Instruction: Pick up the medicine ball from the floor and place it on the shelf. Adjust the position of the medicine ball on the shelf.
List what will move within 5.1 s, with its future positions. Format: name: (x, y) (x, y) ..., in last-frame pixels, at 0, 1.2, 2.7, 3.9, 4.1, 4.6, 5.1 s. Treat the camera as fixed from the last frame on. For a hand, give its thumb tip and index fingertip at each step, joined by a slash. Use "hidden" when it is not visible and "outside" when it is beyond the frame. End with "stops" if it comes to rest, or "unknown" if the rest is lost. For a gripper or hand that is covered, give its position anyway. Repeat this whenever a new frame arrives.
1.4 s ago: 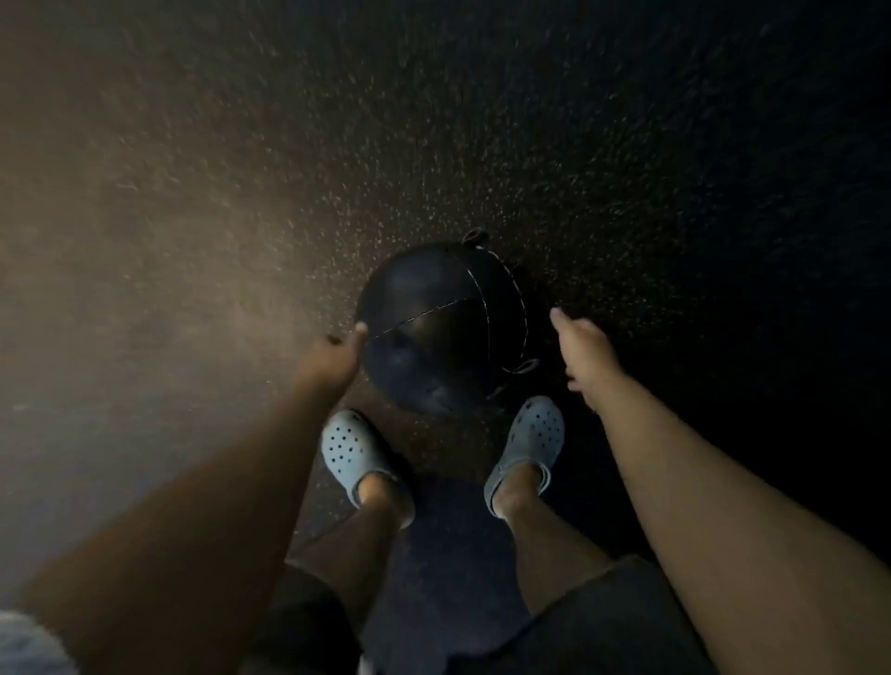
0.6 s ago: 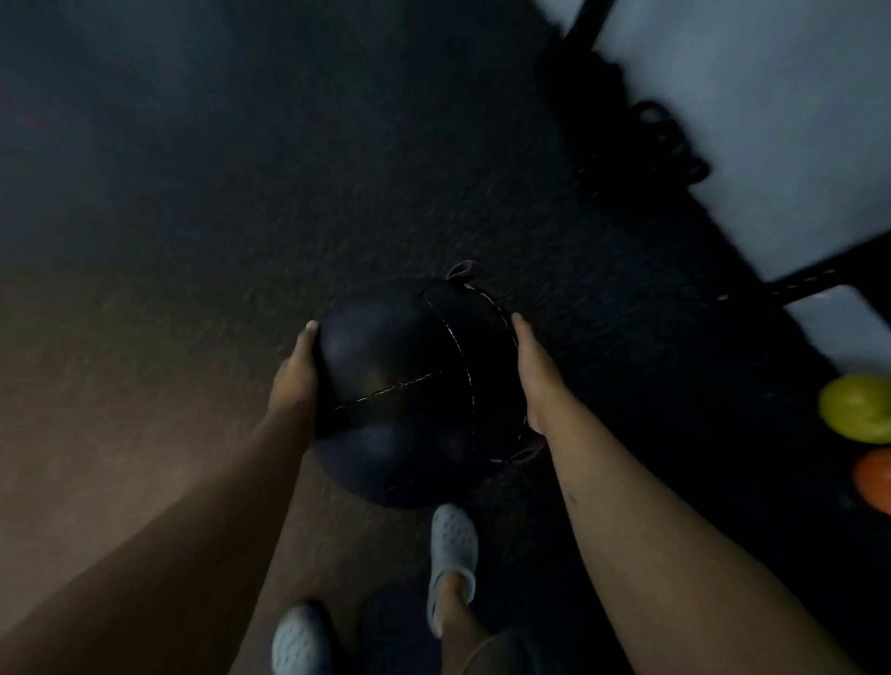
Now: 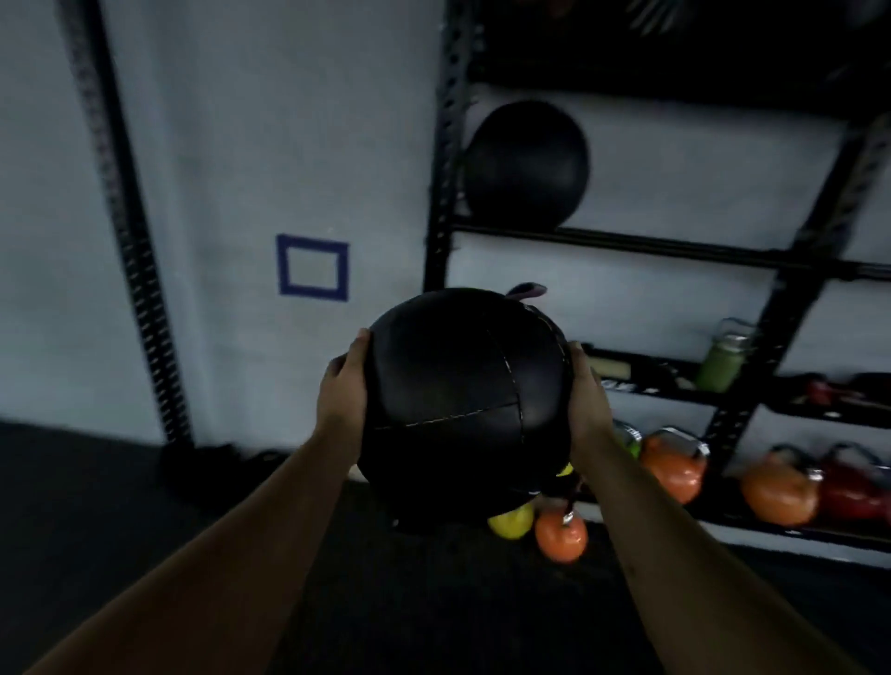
black stitched medicine ball with loop tabs: (466, 406) (674, 184) (652, 193) stops
large black medicine ball: hidden outside outside (795, 14) (794, 12) (810, 7) outside
left hand: (363, 330)/(377, 352) (627, 134)/(620, 149) (711, 114)/(703, 107) outside outside outside outside
right hand: (565, 341)/(544, 362) (753, 148)/(733, 160) (765, 112)/(756, 122) outside outside outside outside

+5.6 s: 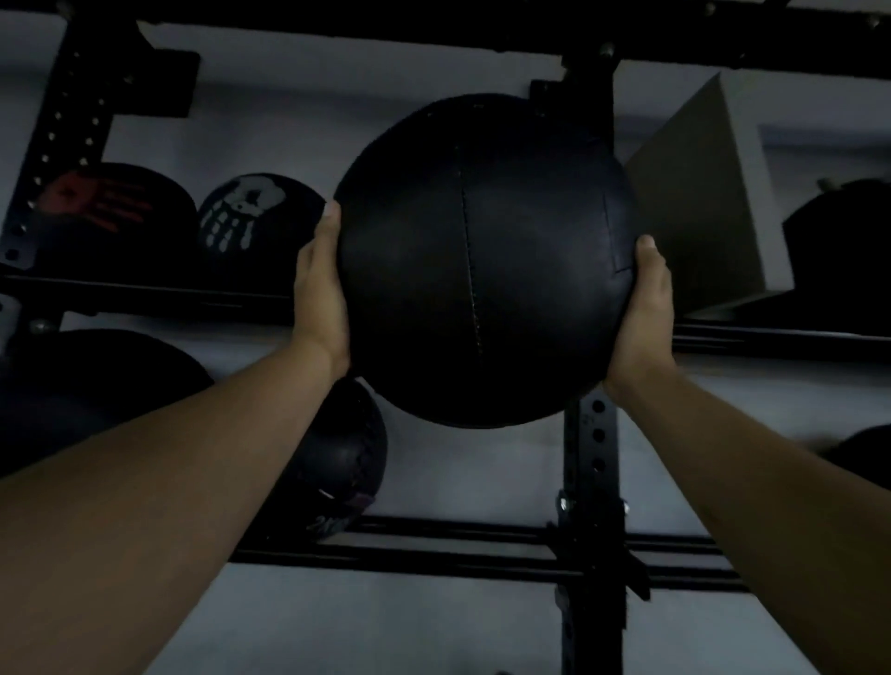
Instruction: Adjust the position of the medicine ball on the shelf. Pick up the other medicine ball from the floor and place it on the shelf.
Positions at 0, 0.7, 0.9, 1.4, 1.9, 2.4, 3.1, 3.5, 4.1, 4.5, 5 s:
large black medicine ball: (484, 262) (487, 386) (484, 408) (483, 453) (483, 454) (480, 448) hidden hidden hidden hidden hidden
left hand: (341, 207)/(363, 222) (358, 361)/(373, 365) (363, 372)/(377, 374) (425, 387)/(409, 376) (423, 380)/(413, 375) (419, 413)/(402, 394) outside unknown
right hand: (634, 237)/(622, 241) (615, 366)/(603, 361) (612, 395)/(600, 388) (538, 389)/(538, 375) (530, 381)/(529, 371) (545, 434)/(560, 408) unknown

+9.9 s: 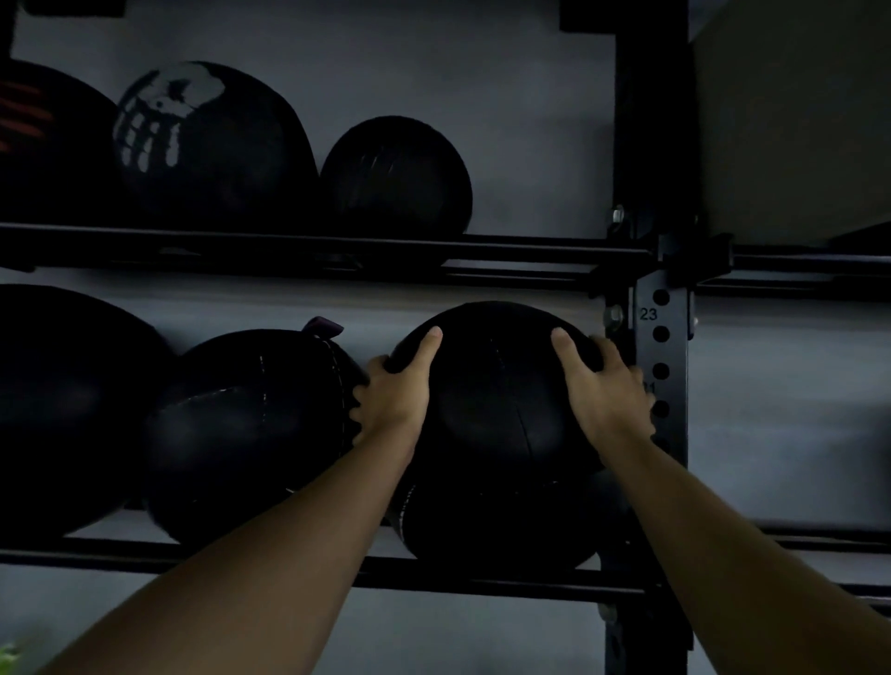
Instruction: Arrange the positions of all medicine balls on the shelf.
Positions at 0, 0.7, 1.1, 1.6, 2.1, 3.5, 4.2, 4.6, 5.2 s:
black stitched medicine ball with loop tabs: (258, 436) (258, 436) (258, 436) (258, 436) (212, 440) (242, 437) (247, 440) (250, 441) (244, 435)
large black medicine ball: (507, 437) (503, 432) (503, 433) (512, 435) (495, 410) stops
large black medicine ball: (58, 411) (58, 411) (58, 411) (58, 411) (58, 411) (58, 411) (58, 411) (58, 411) (98, 417)
left hand: (435, 324)/(395, 354) (468, 360)/(422, 336) (471, 354)/(420, 333) (408, 344)/(385, 331) (157, 344)/(157, 355) (159, 344)/(160, 387) (200, 331)/(208, 344) (192, 337)/(193, 352) outside
right hand: (559, 330)/(591, 335) (594, 381)/(625, 368) (543, 348)/(582, 328) (488, 342)/(516, 313) (203, 370)/(288, 344) (223, 339)/(274, 321) (250, 325)/(290, 325) (260, 341)/(284, 334) (4, 314)/(77, 304)

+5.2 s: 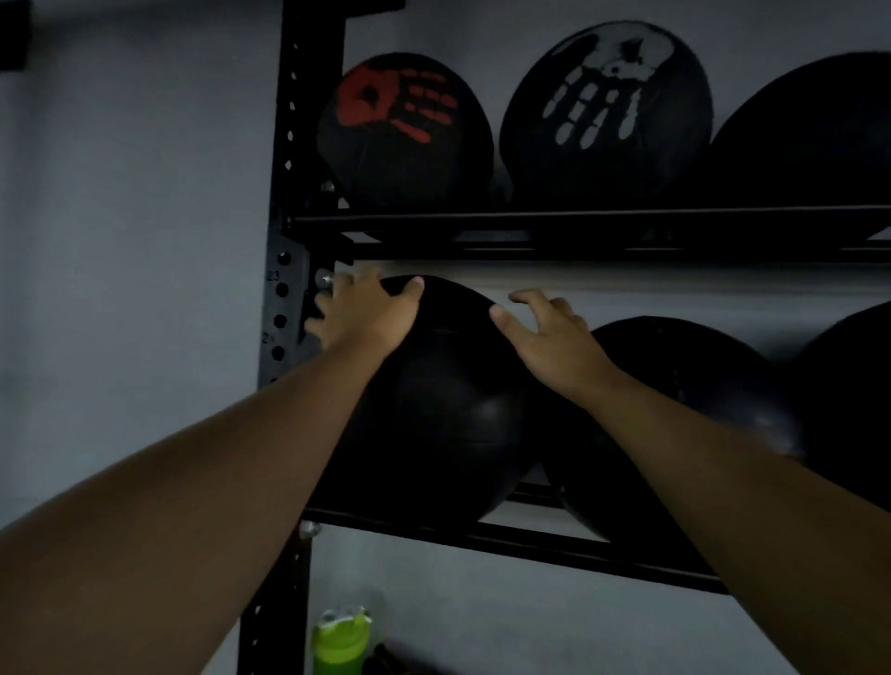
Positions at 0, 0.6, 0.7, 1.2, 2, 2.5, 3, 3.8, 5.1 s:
small black ribbed slam ball: (814, 150) (814, 150) (814, 150) (814, 150) (814, 150) (827, 150) (788, 150) (792, 153) (838, 119)
large black medicine ball: (425, 404) (413, 400) (412, 401) (409, 400) (408, 350) stops
left hand: (416, 281)/(371, 278) (354, 296)/(334, 304) (346, 296)/(334, 303) (354, 295)/(340, 294) (683, 147)/(680, 139) outside/(850, 38) (859, 65)/(806, 57) (855, 77)/(816, 57) (553, 94)/(536, 71)
right hand: (490, 303)/(505, 293) (436, 318)/(491, 307) (431, 317)/(489, 308) (434, 311)/(487, 299) outside outside outside/(886, 64) outside/(881, 51) (588, 55)/(598, 30)

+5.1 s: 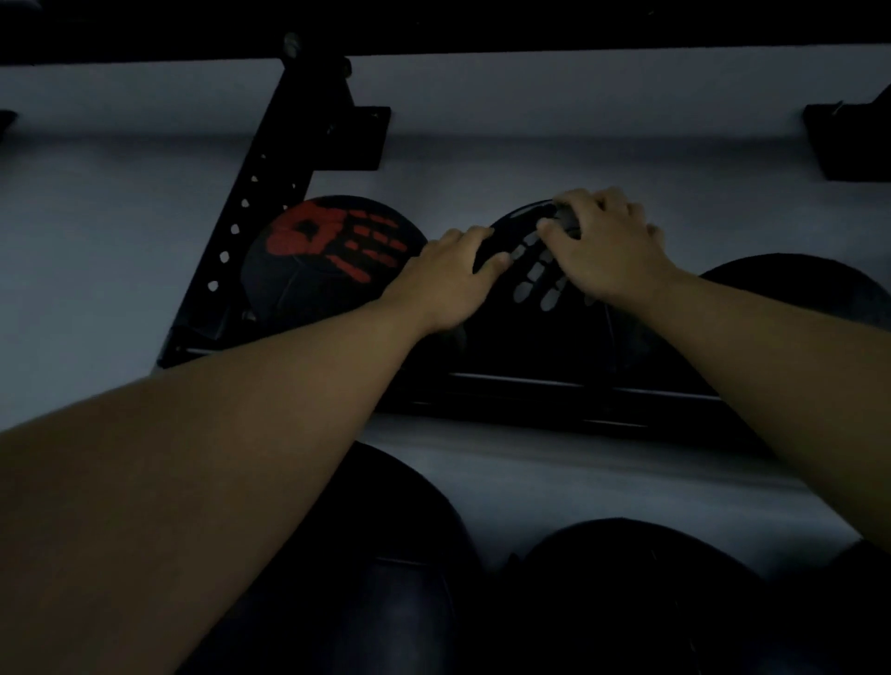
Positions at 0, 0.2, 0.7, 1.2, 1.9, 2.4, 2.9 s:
black medicine ball with red handprint: (337, 276) (343, 281) (355, 284) (360, 288) (358, 287) (358, 283) (353, 270)
left hand: (506, 251)/(489, 229) (415, 225)/(413, 218) (293, 217)/(257, 224) (310, 210)/(304, 220) (312, 208)/(313, 206) (332, 208)/(322, 205) (406, 254)/(388, 239)
right hand: (543, 220)/(552, 201) (499, 207)/(513, 201) (315, 207)/(363, 191) (312, 217)/(387, 193) (332, 221)/(392, 193) (342, 224)/(393, 197) (480, 237)/(495, 214)

